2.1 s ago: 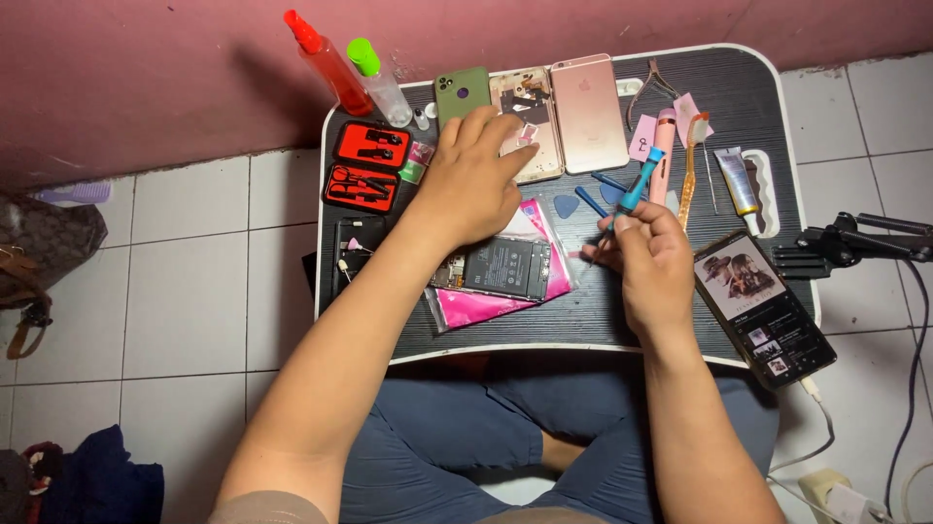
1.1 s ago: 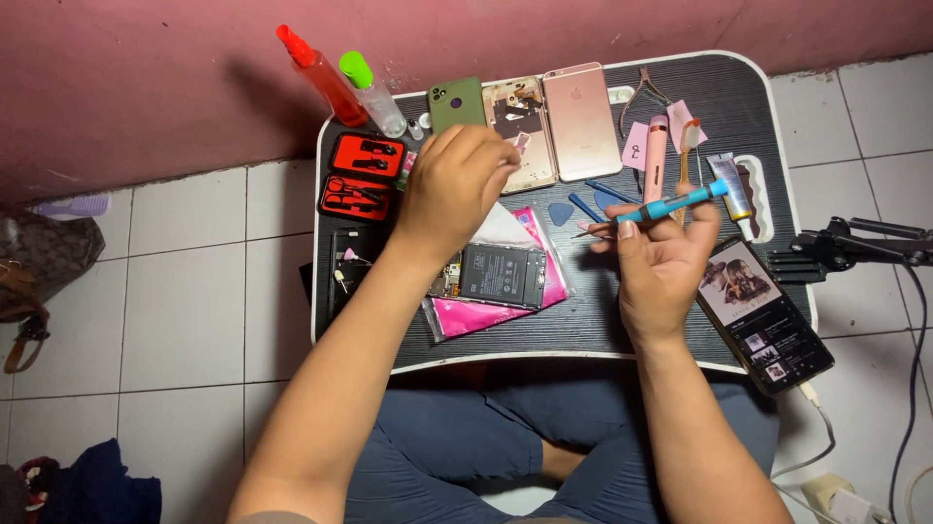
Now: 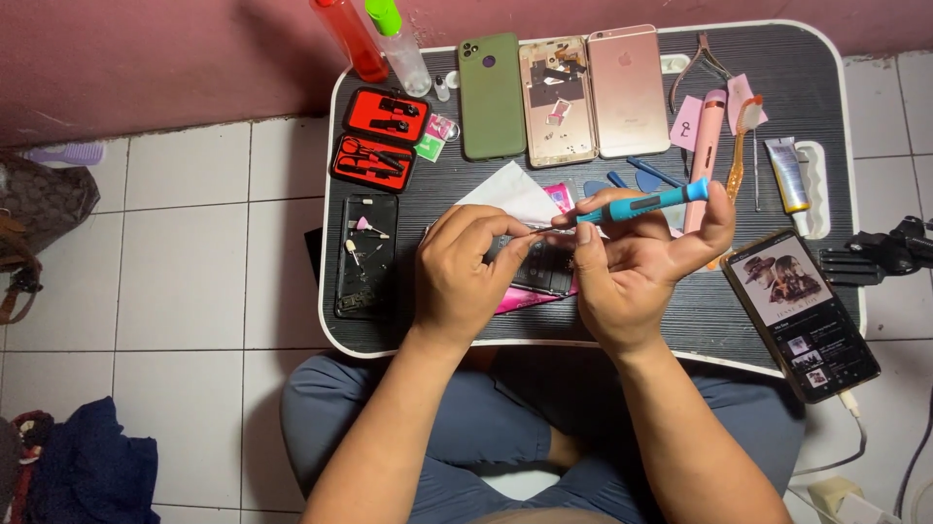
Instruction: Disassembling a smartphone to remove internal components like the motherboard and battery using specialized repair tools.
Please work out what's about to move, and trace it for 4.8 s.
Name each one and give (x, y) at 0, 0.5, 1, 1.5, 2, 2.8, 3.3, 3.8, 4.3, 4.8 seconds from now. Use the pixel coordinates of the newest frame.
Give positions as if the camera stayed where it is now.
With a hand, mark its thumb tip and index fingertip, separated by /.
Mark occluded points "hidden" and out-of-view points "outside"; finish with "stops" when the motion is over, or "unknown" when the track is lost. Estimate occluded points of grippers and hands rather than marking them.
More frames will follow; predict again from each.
blue precision screwdriver: (624, 210) (622, 207) (622, 204) (608, 197) (597, 195) (615, 186) (623, 185) (587, 198) (583, 202) (563, 207)
opened smartphone with exposed battery: (531, 263) (531, 263) (531, 263) (531, 263) (505, 262) (527, 244) (508, 226) stops
left hand: (529, 242)/(519, 236) (530, 241)/(518, 235) (541, 253)/(515, 228) (445, 291)/(458, 197) (445, 279)/(470, 209) (505, 251)/(469, 178) (487, 224)/(465, 162) (493, 227)/(483, 167) stops
right hand: (592, 231)/(702, 187) (587, 231)/(691, 186) (588, 223)/(696, 183) (579, 218)/(671, 169) (569, 218)/(651, 165) (607, 200)/(664, 165) (592, 211)/(691, 160) (557, 217)/(639, 185) (555, 218)/(636, 188) (554, 221)/(613, 207)

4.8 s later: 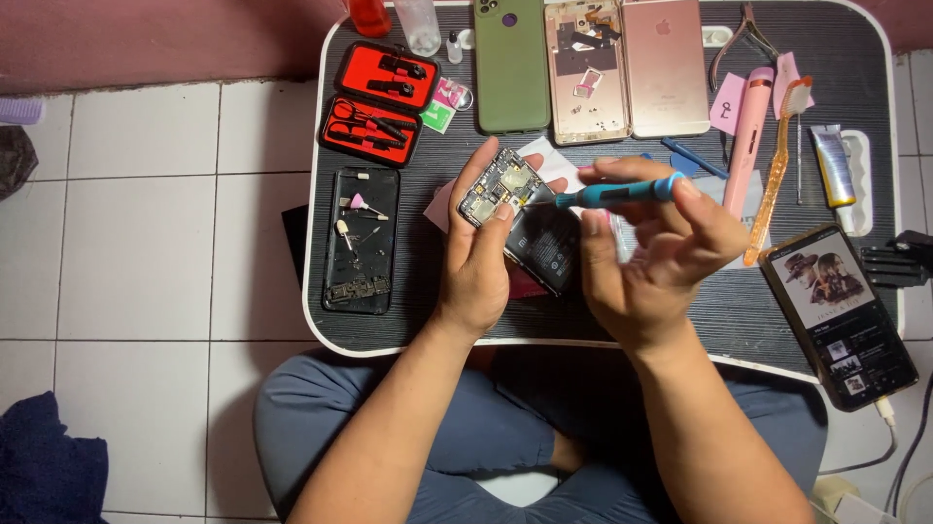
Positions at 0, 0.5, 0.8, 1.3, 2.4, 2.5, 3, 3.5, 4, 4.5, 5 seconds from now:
blue precision screwdriver: (605, 194) (592, 203) (581, 204) (573, 202) (655, 142) (631, 165) (914, 47) outside (895, 15) (785, 88) (740, 74)
opened smartphone with exposed battery: (525, 218) (524, 230) (514, 230) (517, 233) (520, 237) (521, 241) (483, 259) (475, 247) (468, 251) (474, 253) (484, 242)
pink tissue pack: (525, 230) (525, 230) (525, 230) (525, 230) (525, 230) (525, 230) (681, 128) (894, 23) (861, 29) (892, 47) (892, 47)
left hand: (508, 215)/(492, 143) (507, 215)/(496, 147) (503, 211)/(491, 148) (505, 213)/(493, 148) (495, 216)/(484, 145) (493, 212)/(479, 147) (442, 214)/(415, 133) (444, 201)/(431, 122) (397, 186)/(448, 153) (371, 194)/(462, 147) (390, 176)/(471, 149)
right hand: (585, 210)/(679, 195) (615, 229)/(634, 175) (621, 232)/(613, 167) (596, 225)/(608, 182) (657, 169)/(704, 207) (605, 217)/(648, 221) (800, 129)/(858, 138) outside (917, 54)/(859, 89) (813, 92)/(809, 69) (707, 84)/(833, 24)

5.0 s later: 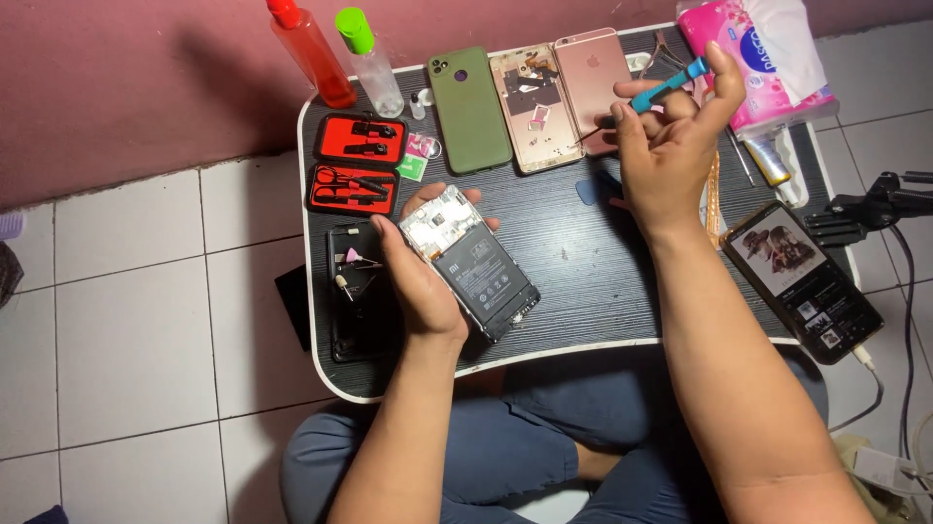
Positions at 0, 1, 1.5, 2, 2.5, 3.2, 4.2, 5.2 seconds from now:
blue precision screwdriver: (652, 96) (628, 99) (633, 94) (598, 121) (589, 131) (586, 134) (593, 151) (569, 219)
opened smartphone with exposed battery: (469, 262) (480, 261) (481, 262) (525, 276) (527, 276) (526, 274) (523, 276) (516, 275)
left hand: (374, 222)/(442, 188) (409, 211)/(449, 198) (436, 206)/(456, 192) (505, 208)/(512, 180) (508, 207)/(516, 193) (511, 208)/(513, 198) (450, 202)/(508, 194) (459, 223)/(508, 197)
right hand: (628, 107)/(709, 50) (601, 109)/(669, 56) (605, 102)/(685, 50) (582, 127)/(648, 73) (568, 139)/(635, 79) (564, 145)/(635, 81) (575, 166)/(652, 105) (545, 229)/(629, 193)

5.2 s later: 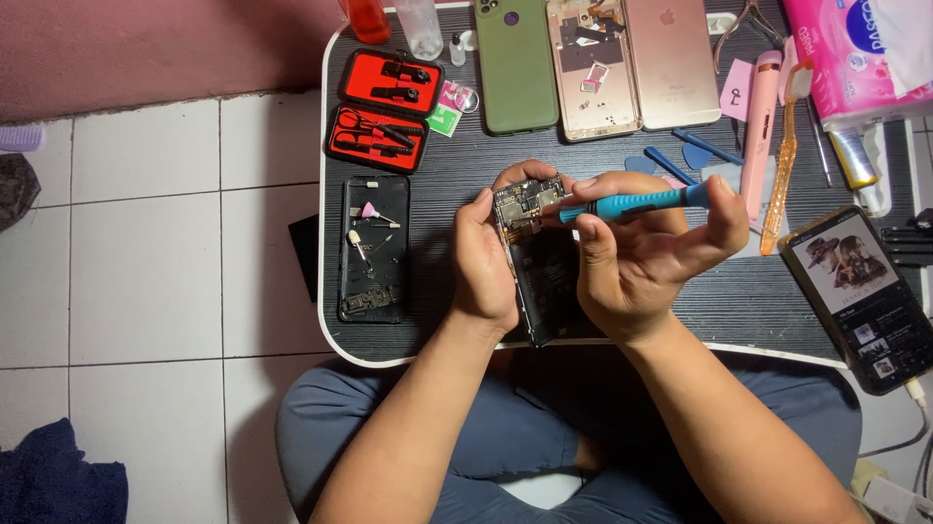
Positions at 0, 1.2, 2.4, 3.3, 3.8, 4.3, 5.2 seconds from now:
blue precision screwdriver: (615, 207) (611, 204) (656, 156) (661, 159) (665, 156) (667, 151) (620, 186)
left hand: (487, 195)/(547, 171) (497, 198)/(555, 174) (531, 199)/(546, 192) (538, 199)/(550, 204) (538, 198)/(550, 208) (537, 195)/(559, 205) (465, 185)/(549, 197)
right hand: (584, 213)/(697, 187) (577, 207)/(692, 197) (633, 162)/(759, 119) (632, 162)/(764, 120) (633, 160)/(770, 112) (633, 157)/(776, 103) (589, 195)/(705, 161)

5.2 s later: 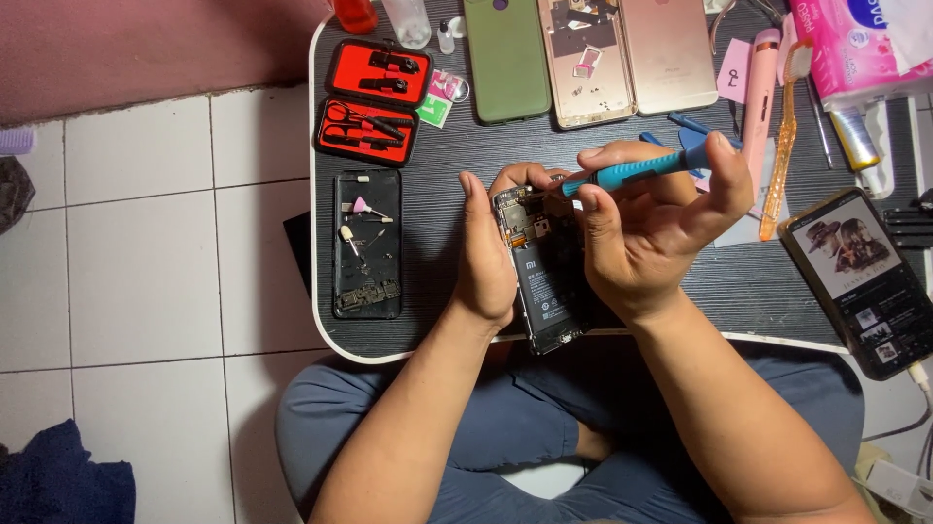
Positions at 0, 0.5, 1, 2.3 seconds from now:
blue precision screwdriver: (618, 176) (617, 186) (590, 190) (569, 197)
left hand: (457, 178)/(545, 188) (476, 178)/(556, 171) (480, 177)/(555, 160) (480, 175)/(557, 154)
right hand: (586, 186)/(707, 147) (582, 192)/(655, 172) (625, 213)/(642, 168) (572, 194)/(660, 216)

